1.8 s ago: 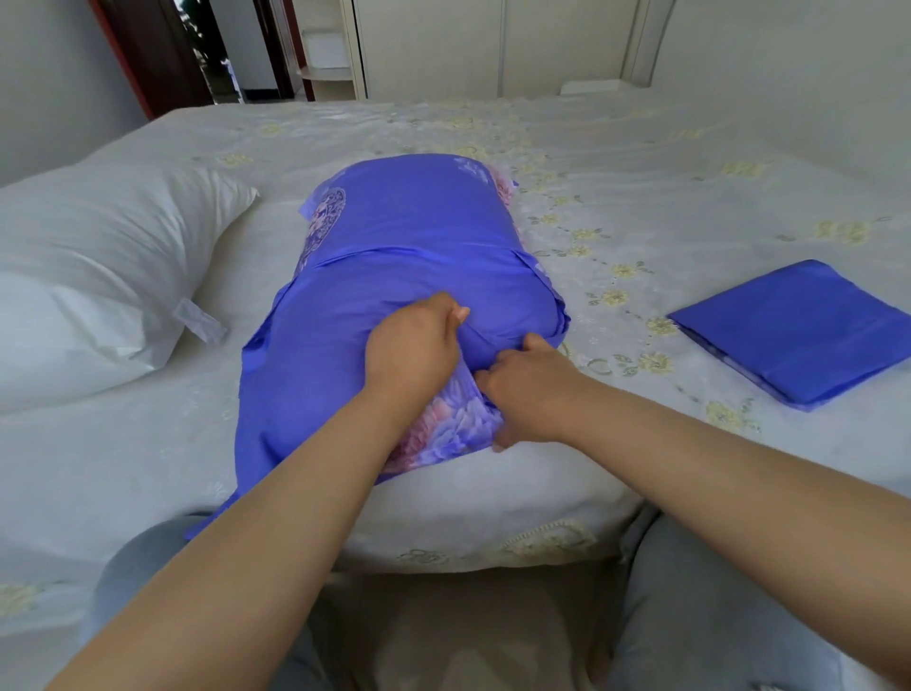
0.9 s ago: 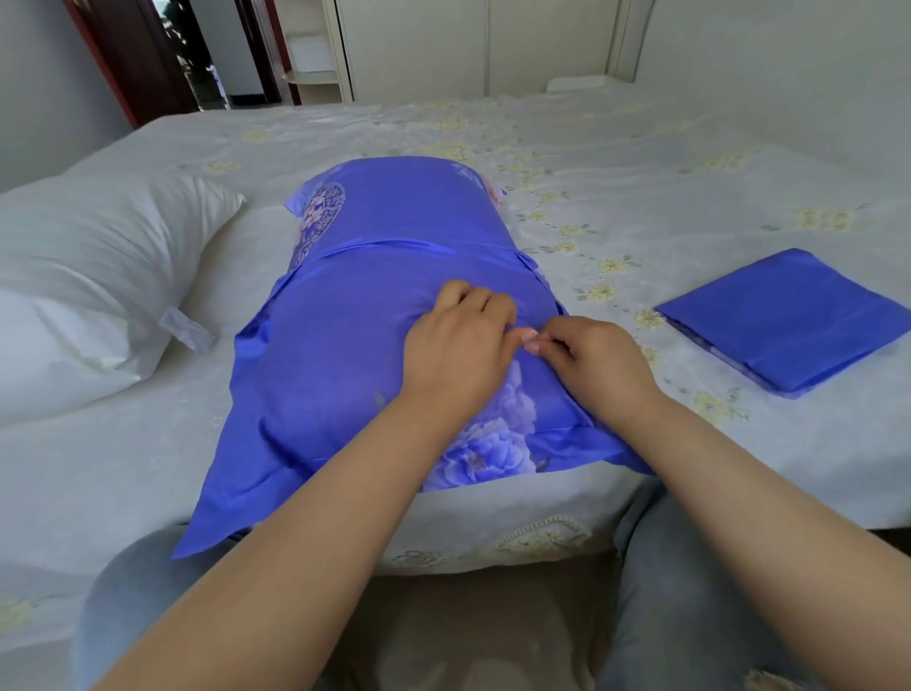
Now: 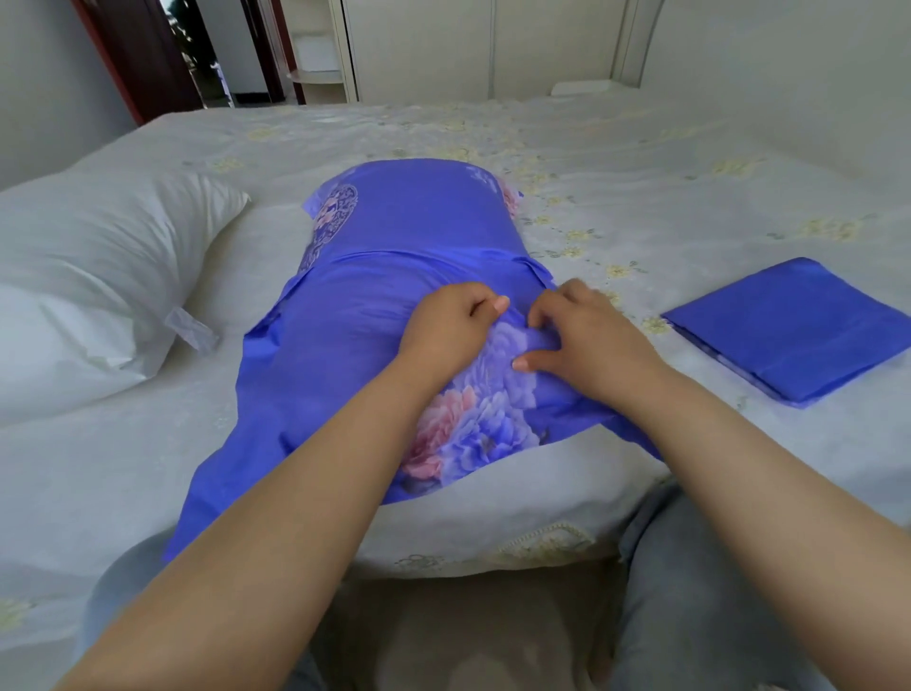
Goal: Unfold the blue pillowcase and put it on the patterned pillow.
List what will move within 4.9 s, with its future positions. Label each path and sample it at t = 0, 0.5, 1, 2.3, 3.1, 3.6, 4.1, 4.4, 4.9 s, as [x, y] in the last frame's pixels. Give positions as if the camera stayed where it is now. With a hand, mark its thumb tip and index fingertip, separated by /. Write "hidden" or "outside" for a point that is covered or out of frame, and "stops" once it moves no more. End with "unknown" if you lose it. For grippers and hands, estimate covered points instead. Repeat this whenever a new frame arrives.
pillow in blue floral pillowcase: [401, 306] [486, 287] [499, 291] [489, 290] [482, 287] [466, 343] [483, 352] [492, 359] [492, 377]
left hand: [500, 300]/[488, 328] [458, 343]/[434, 337] [470, 346]/[464, 354] [461, 328]/[438, 366] [423, 346]/[410, 348] [449, 291]/[445, 265] [478, 300]/[453, 279] [482, 263]/[474, 266] [461, 348]/[451, 351]
right hand: [515, 360]/[531, 323] [663, 252]/[657, 248] [492, 401]/[522, 372] [508, 308]/[524, 318] [464, 283]/[489, 280] [472, 290]/[496, 250] [511, 327]/[503, 274] [522, 339]/[545, 314] [502, 319]/[521, 327]

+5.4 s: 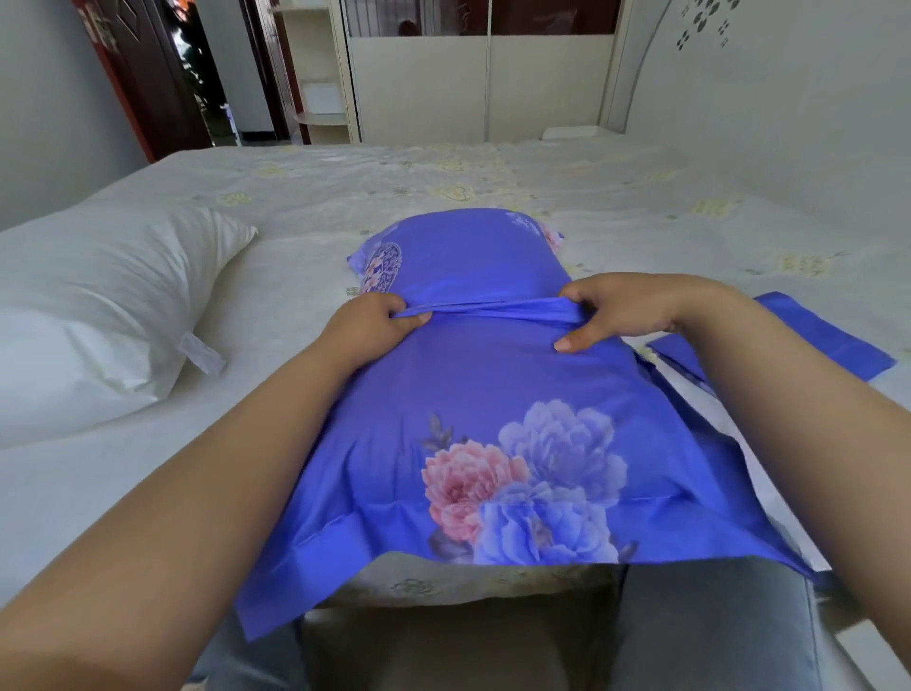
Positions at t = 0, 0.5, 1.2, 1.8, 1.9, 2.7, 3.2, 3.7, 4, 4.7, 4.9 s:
pillow in blue floral pillowcase: [477, 378] [475, 362] [468, 369] [468, 394] [468, 394] [470, 389] [474, 382] [461, 372] [465, 377] [462, 363] [472, 361]
left hand: [427, 314]/[398, 332] [380, 301]/[375, 293] [371, 329]/[361, 334] [364, 344]/[378, 329] [382, 341]/[395, 326] [414, 299]/[416, 296] [438, 316]/[404, 299] [397, 271]/[390, 269] [371, 290]/[375, 291] [357, 297]/[354, 294] [373, 292]/[370, 287]
right hand: [549, 348]/[569, 335] [523, 313]/[551, 311] [540, 316]/[570, 323] [510, 346]/[508, 342] [488, 356]/[486, 345] [463, 323]/[489, 322] [470, 289]/[483, 306] [496, 266]/[513, 255] [539, 299]/[537, 287] [567, 307]/[557, 294] [589, 277]/[588, 259]

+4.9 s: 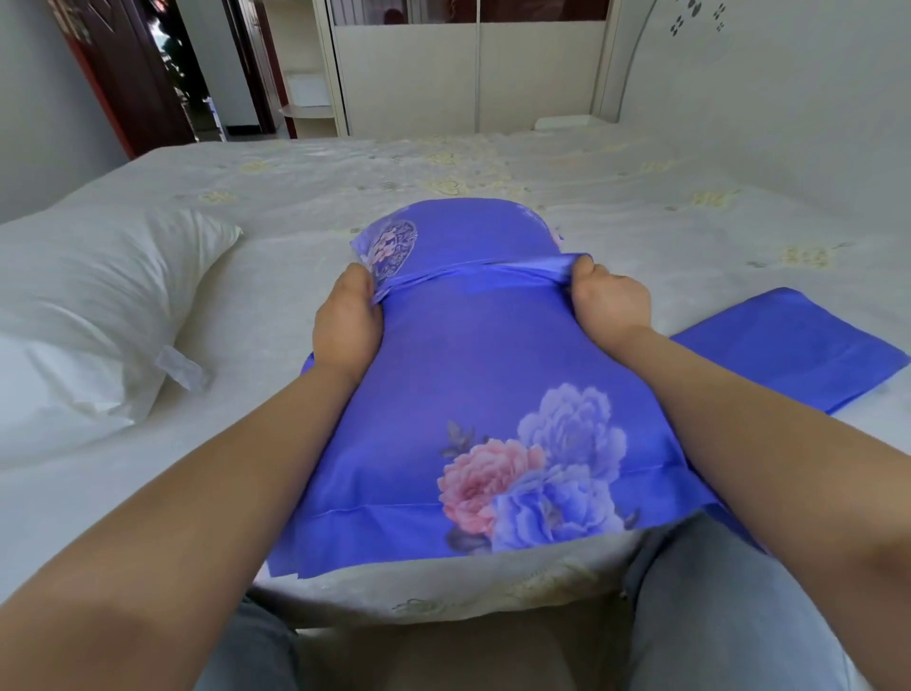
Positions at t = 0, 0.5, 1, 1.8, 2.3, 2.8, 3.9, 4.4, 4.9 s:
pillow in blue floral pillowcase: [473, 370] [474, 377] [475, 376] [477, 382] [481, 378] [482, 379] [472, 380] [393, 336] [491, 361]
left hand: [365, 299]/[362, 294] [371, 297]/[374, 281] [435, 282]/[429, 275] [419, 325]/[419, 303] [311, 369]/[315, 353] [414, 289]/[434, 268] [394, 349]/[390, 390] [470, 133]/[453, 159] [515, 333]/[480, 277]
right hand: [595, 279]/[593, 259] [575, 316]/[577, 316] [540, 264]/[531, 264] [612, 338]/[613, 328] [638, 388]/[633, 400] [566, 300]/[550, 274] [568, 322]/[601, 341] [502, 320]/[491, 330] [533, 291]/[557, 290]

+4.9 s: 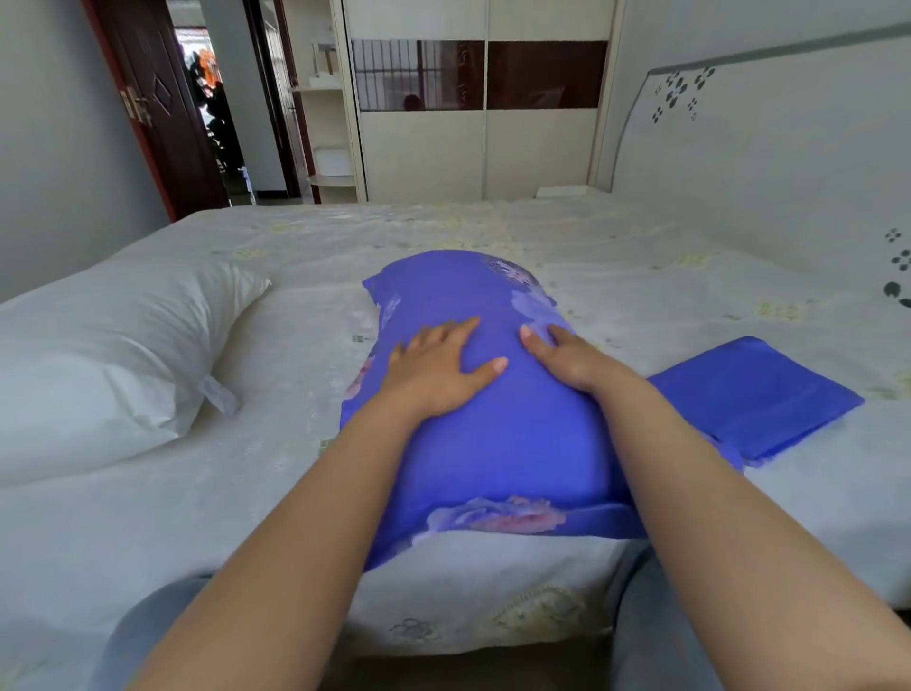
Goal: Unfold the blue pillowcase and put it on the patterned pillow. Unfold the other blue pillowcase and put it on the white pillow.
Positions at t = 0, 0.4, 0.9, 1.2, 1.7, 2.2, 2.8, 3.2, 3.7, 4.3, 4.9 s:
pillow in blue floral pillowcase: [484, 392] [479, 406] [564, 235] [600, 253] [656, 280] stops
blue floral pillowcase: [752, 395] [752, 395] [752, 395] [752, 395] [752, 395] [752, 395] [752, 395] [752, 397] [514, 404] [512, 402] [513, 447]
white pillow: [111, 363] [111, 363] [111, 363] [111, 363] [111, 363] [58, 372] [236, 366] [269, 359] [279, 364] stops
left hand: [500, 363]/[473, 318] [439, 380]/[409, 354] [481, 231]/[456, 214] [463, 288]/[454, 284] [386, 344]/[365, 327] [177, 382]/[154, 348] [360, 335]/[366, 312] [389, 370]/[386, 346] [478, 412]/[487, 405] [513, 403]/[502, 426] [486, 339]/[480, 342]
right hand: [517, 330]/[540, 332] [538, 358]/[555, 375] [642, 204]/[643, 217] unknown

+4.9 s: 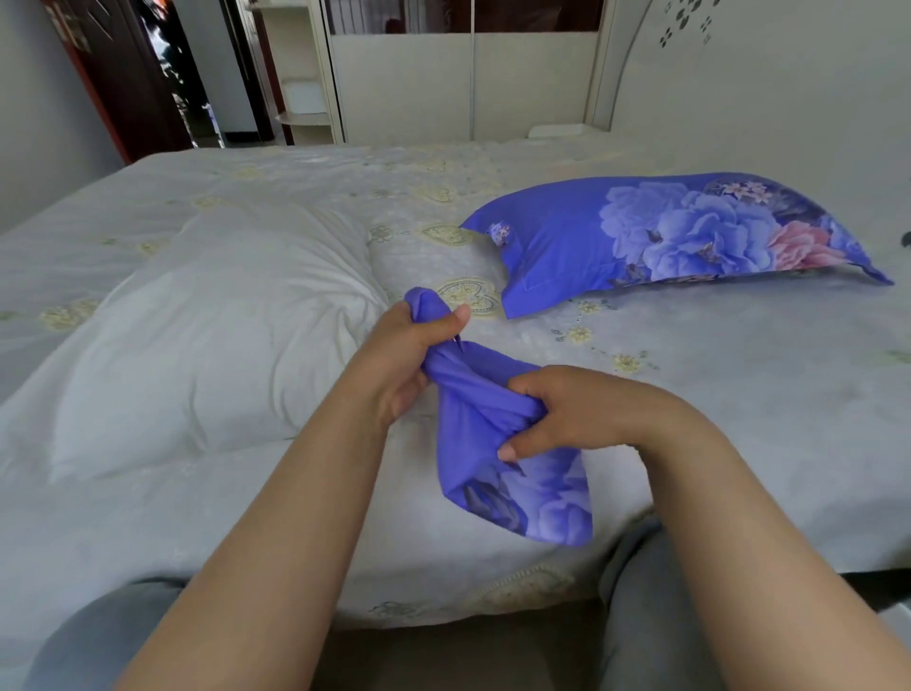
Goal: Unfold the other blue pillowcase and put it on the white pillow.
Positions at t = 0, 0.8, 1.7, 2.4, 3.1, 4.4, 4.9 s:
blue floral pillowcase: [498, 435] [461, 386] [504, 444] [570, 534] [458, 611] [318, 493] [323, 478]
white pillow: [221, 342] [221, 342] [221, 342] [221, 342] [221, 342] [249, 293] [475, 193]
left hand: [466, 309]/[459, 312] [188, 193]/[170, 189] [506, 371]/[479, 347] [549, 301]/[561, 329] [331, 221]/[349, 240] [176, 372]/[139, 366] [308, 240]/[313, 237]
right hand: [492, 448]/[521, 427] [728, 261]/[722, 236] [561, 352]/[546, 349] [651, 358]/[658, 336] [546, 376]/[569, 362] [281, 291]/[311, 309] [542, 166]/[550, 149]

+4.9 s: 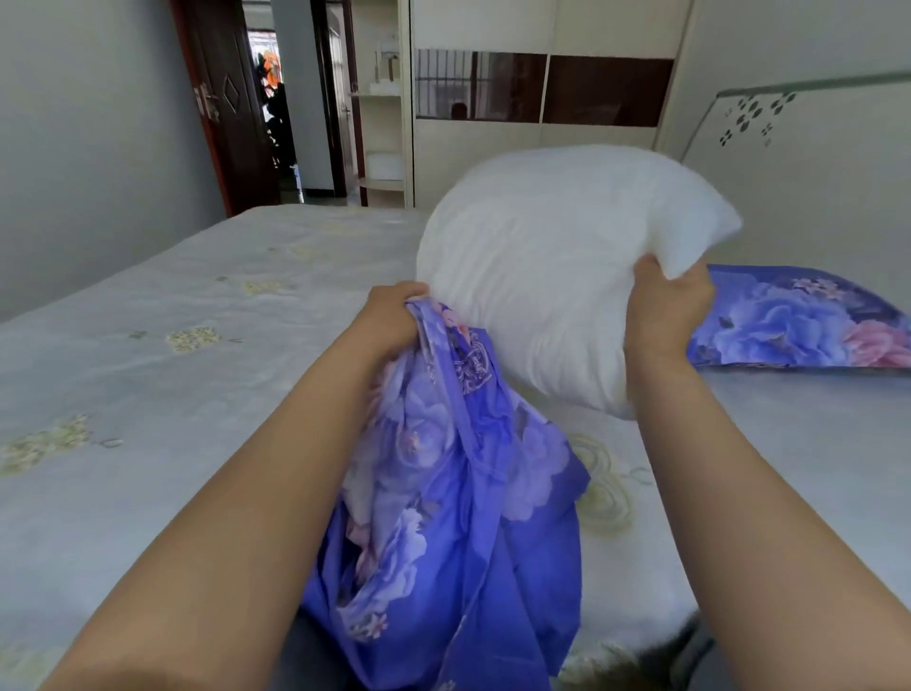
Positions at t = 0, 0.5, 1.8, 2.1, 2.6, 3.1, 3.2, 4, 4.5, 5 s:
blue floral pillowcase: [448, 513] [438, 529] [281, 470] [288, 455] [265, 448] [232, 441] stops
white pillow: [562, 271] [669, 340] [669, 340] [669, 340] [669, 340] [685, 335] [684, 336] [672, 442] [675, 447] [695, 437]
left hand: [434, 303]/[436, 301] [402, 312]/[421, 298] [271, 406]/[259, 397] [254, 332]/[264, 339] [361, 369]/[341, 340] [554, 471]/[596, 411] [560, 461]/[599, 426] [416, 439]/[426, 433] [515, 566]/[558, 458] [541, 450]/[530, 351]
right hand: [647, 262]/[652, 247] [423, 408]/[456, 380] [452, 326]/[468, 300] [354, 486]/[351, 476] [460, 398]/[453, 386] [617, 369]/[611, 346] [616, 381]/[612, 354] [489, 429]/[511, 437] [534, 406]/[526, 421] [568, 396]/[565, 397]

